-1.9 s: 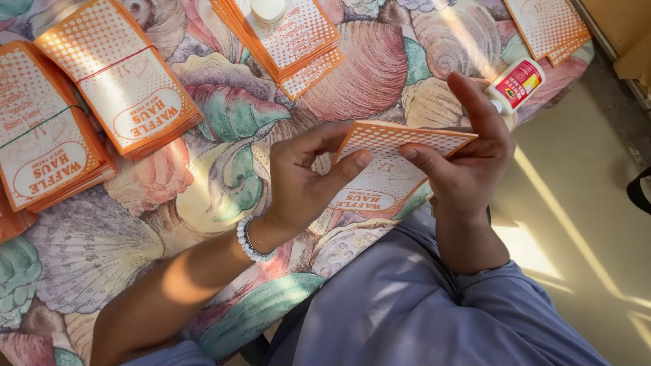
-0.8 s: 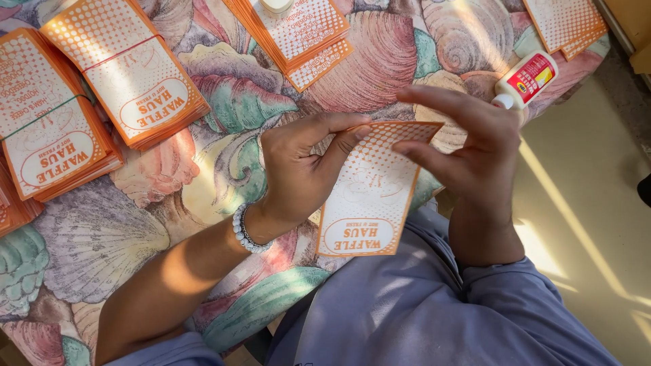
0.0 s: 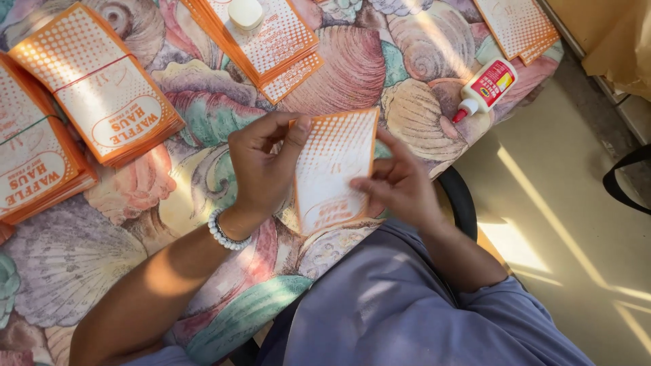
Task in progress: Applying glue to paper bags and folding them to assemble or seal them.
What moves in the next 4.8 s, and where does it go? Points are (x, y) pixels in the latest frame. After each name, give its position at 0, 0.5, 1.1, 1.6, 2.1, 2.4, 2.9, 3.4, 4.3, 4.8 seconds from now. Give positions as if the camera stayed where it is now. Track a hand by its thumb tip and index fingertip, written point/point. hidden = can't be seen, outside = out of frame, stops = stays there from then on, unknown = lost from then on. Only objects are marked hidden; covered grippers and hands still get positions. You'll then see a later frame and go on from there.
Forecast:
orange and white Waffle Haus paper bag: (335, 170) (377, 173) (375, 153) (377, 153) (377, 148) (362, 140) (355, 142) (362, 137) (390, 154) (478, 51)
left hand: (303, 120)/(312, 120) (343, 150)/(347, 144) (330, 135)/(330, 136) (326, 132)/(327, 132) (322, 129)/(324, 124) (353, 179)/(349, 133) (347, 167)/(333, 125) (334, 158)/(325, 123) (365, 232)/(379, 173) (362, 206)/(385, 157)
right hand: (354, 190)/(373, 128) (399, 168)/(420, 81) (423, 133)/(475, 75) (432, 127)/(481, 76) (426, 104)/(464, 57) (383, 93)/(382, 67) (375, 117)/(360, 105) (420, 93)/(407, 90) (412, 182)/(444, 138) (520, 31)/(511, 42)

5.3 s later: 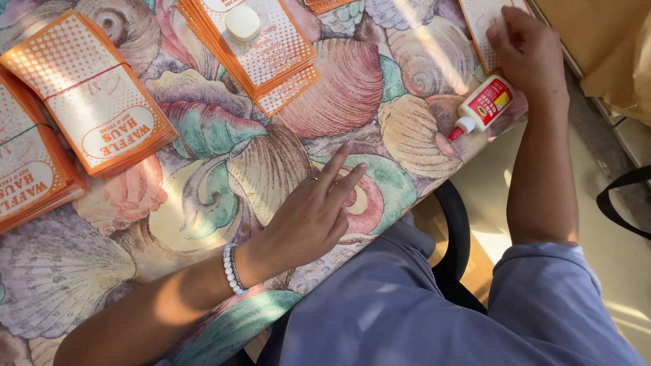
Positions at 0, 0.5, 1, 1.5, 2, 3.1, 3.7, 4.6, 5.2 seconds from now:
orange and white Waffle Haus paper bag: (490, 25) (504, 23) (494, 13) (517, 57) stops
orange and white Waffle Haus paper bag: (288, 90) (288, 90) (288, 90) (296, 94) (340, 112) (357, 118) (353, 131) (364, 122) (368, 116)
white glue bottle with red nozzle: (485, 105) (485, 105) (485, 105) (485, 105) (485, 105) (485, 105) (485, 105) (473, 90) (443, 168)
left hand: (348, 206)/(366, 166) (345, 209)/(365, 169) (331, 180)/(353, 154) (272, 95)/(263, 63) (267, 95)/(264, 76) (314, 135)/(309, 105) (323, 201)/(322, 177) (363, 169)/(377, 128) (345, 187)/(378, 152)
right hand: (493, 30)/(504, 12) (499, 34)/(522, 6) (483, 10)/outside (298, 149)/(284, 107) (369, 193)/(358, 161) (367, 171)/(368, 143) (372, 177)/(370, 127) (463, 101)/(469, 98) (410, 163)/(434, 153)

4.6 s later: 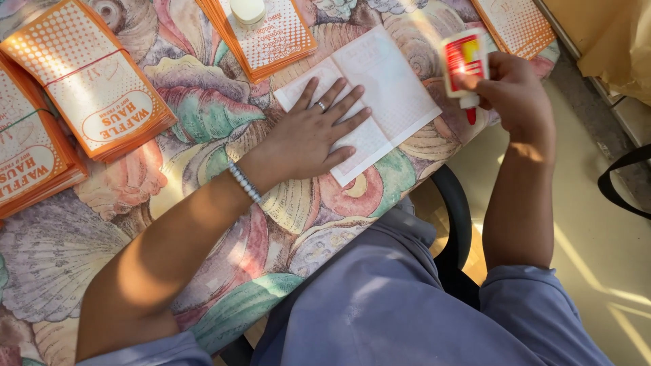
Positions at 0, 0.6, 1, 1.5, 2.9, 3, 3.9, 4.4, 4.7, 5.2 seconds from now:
orange and white Waffle Haus paper bag: (358, 104) (358, 98) (357, 99) (356, 101) (356, 98) (357, 98) (346, 109) (352, 98) (353, 93) (345, 97)
white glue bottle with red nozzle: (465, 67) (440, 145) (398, 160) (397, 164) (445, 131) (430, 140) (524, 115) (507, 107) (465, 73) (451, 59)
left hand: (358, 150)/(371, 109) (340, 169)/(373, 133) (342, 169)/(374, 133) (344, 169)/(374, 132) (340, 169)/(372, 132) (340, 169)/(372, 131) (338, 169)/(369, 129) (364, 135)/(377, 102) (342, 159)/(349, 136) (340, 162)/(344, 143)
right hand: (456, 80)/(462, 78) (405, 143)/(428, 132) (363, 163)/(385, 158) (363, 162)/(388, 154) (420, 122)/(440, 121) (402, 132)/(421, 128) (512, 112)/(515, 101) (474, 95)/(497, 94) (435, 69)/(486, 58) (419, 54)/(465, 41)

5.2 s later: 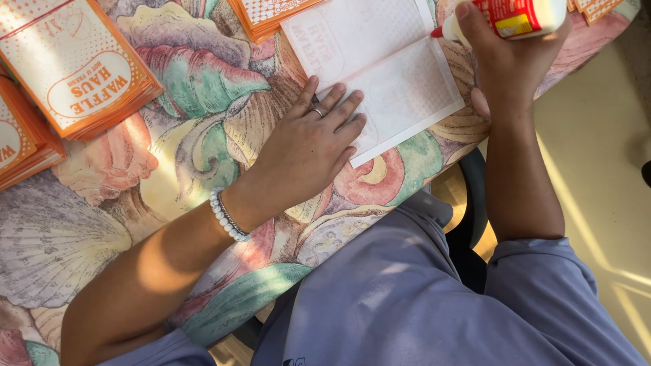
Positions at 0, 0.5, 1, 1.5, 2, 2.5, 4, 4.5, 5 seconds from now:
orange and white Waffle Haus paper bag: (371, 67) (374, 68) (373, 66) (373, 68) (374, 70) (373, 68) (371, 69) (386, 83) (386, 85)
white glue bottle with red nozzle: (507, 15) (432, 156) (452, 140) (480, 122) (502, 110) (527, 98) (558, 47) (555, 52) (555, 52)
left hand: (358, 146)/(364, 121) (365, 146)/(372, 111) (362, 149)/(370, 110) (363, 151)/(371, 109) (362, 150)/(370, 109) (364, 150)/(370, 110) (369, 157)/(373, 118) (372, 181)/(383, 163) (369, 184)/(377, 169)
right hand: (465, 7)/outside (401, 141)/(471, 94) (430, 119)/(459, 109) (459, 104)/(499, 115) (481, 92)/(517, 101) (507, 74)/(524, 92) (536, 29)/(563, 34) (418, 81)/(458, 1) (422, 89)/outside

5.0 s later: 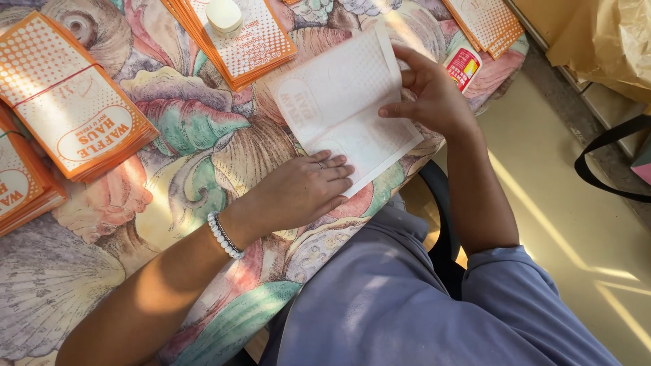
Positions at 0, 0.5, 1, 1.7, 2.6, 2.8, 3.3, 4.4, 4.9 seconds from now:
orange and white Waffle Haus paper bag: (348, 114) (347, 144) (356, 189) (370, 153) (355, 165) (352, 163) (355, 143) (356, 140) (360, 141)
left hand: (345, 196)/(351, 184) (271, 85)/(299, 112) (338, 171)/(341, 174) (341, 145)/(342, 124) (329, 148)/(330, 138) (329, 143)/(330, 134) (321, 146)/(314, 133) (301, 124)/(298, 124) (302, 126)/(296, 136)
right hand: (377, 115)/(381, 46) (377, 125)/(385, 104) (361, 151)/(360, 144) (381, 141)/(430, 66) (394, 137)/(475, 67) (386, 134)/(457, 64) (401, 127)/(429, 53) (401, 117)/(439, 69) (412, 103)/(442, 56)

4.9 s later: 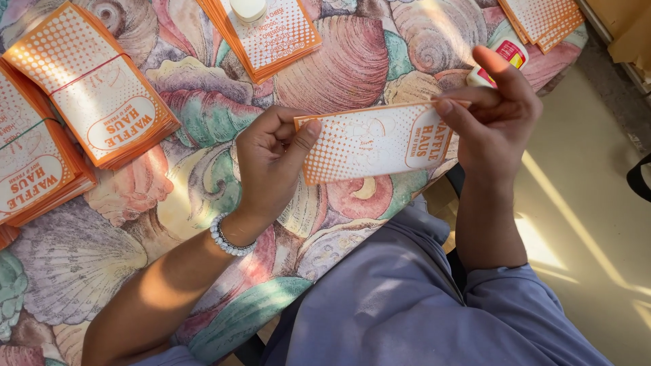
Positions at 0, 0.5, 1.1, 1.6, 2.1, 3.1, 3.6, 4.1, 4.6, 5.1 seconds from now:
orange and white Waffle Haus paper bag: (378, 141) (378, 132) (381, 130) (391, 150) (395, 153) outside outside outside outside outside
small stack of orange and white paper bags: (541, 20) (541, 20) (541, 20) (541, 20) (541, 20) (541, 20) outside outside outside outside
left hand: (316, 124)/(311, 133) (354, 170)/(347, 132) (345, 184)/(330, 142) (372, 205)/(348, 165) (368, 210)/(363, 170) (339, 165)/(343, 136) stops
right hand: (439, 101)/(479, 49) (396, 84)/(390, 69) (421, 76)/(402, 73) (406, 181)/(432, 138) (391, 207)/(365, 183) (559, 28)/outside (486, 14)/outside (498, 6)/outside (519, 17)/outside (526, 19)/outside

